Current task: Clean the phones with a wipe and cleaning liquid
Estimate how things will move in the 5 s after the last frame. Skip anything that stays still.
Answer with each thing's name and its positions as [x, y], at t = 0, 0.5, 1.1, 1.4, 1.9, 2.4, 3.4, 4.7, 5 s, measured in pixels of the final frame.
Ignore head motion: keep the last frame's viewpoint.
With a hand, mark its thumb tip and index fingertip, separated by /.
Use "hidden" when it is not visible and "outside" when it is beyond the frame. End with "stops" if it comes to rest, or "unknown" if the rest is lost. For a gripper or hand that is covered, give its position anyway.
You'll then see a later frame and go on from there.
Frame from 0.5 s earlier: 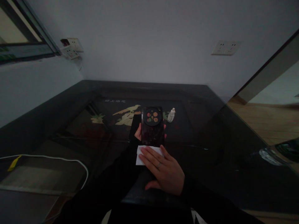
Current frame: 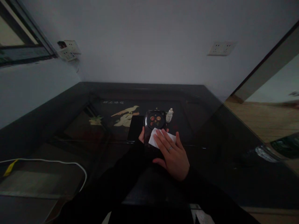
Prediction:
dark phone with round camera module: hidden hidden [154, 135] [158, 138] [164, 141] [156, 141] [159, 140] [156, 138] [159, 140]
white wipe: [160, 139] [166, 133] [168, 131] [173, 122] [169, 123] [159, 128] [174, 123] [186, 120] [166, 127]
right hand: [152, 161]/[153, 138] [157, 151]/[160, 131] [160, 148]/[164, 128] [171, 137]/[168, 120] [174, 127]/[163, 124] [158, 145]/[155, 140] [178, 126]/[172, 122] [192, 125]/[188, 114] [170, 136]/[163, 126]

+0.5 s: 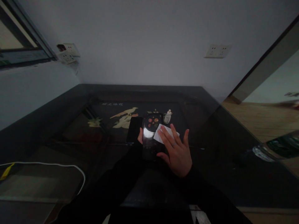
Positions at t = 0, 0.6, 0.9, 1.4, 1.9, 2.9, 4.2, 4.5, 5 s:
dark phone with round camera module: hidden [153, 136] [156, 139] [162, 142] [155, 142] [157, 141] [154, 139] [157, 142] [159, 139]
white wipe: [164, 134] [166, 132] [171, 123] [167, 124] [157, 129] [172, 124] [183, 121] [164, 128] [166, 126]
right hand: [156, 153]/[158, 132] [158, 149]/[162, 130] [169, 138]/[166, 122] [171, 128]/[161, 126] [156, 146]/[154, 142] [176, 127]/[170, 123] [190, 126]/[185, 115] [168, 137]/[161, 127] [169, 133]/[164, 126]

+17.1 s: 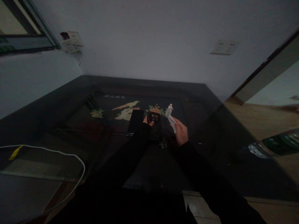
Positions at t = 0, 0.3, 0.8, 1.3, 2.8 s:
white wipe: [172, 123] [174, 122] [173, 123] [156, 131] [159, 118]
black phone with blank screen: [136, 121] [136, 121] [136, 121] [137, 119] [146, 112]
left hand: [154, 121]/[151, 114] [156, 122]/[154, 112] [152, 122]/[152, 111] [141, 124]/[129, 113] [144, 117]/[153, 113]
right hand: [175, 123]/[170, 116] [176, 122]/[172, 116] [174, 122]/[172, 117] [160, 134]/[153, 129] [158, 128]/[151, 120]

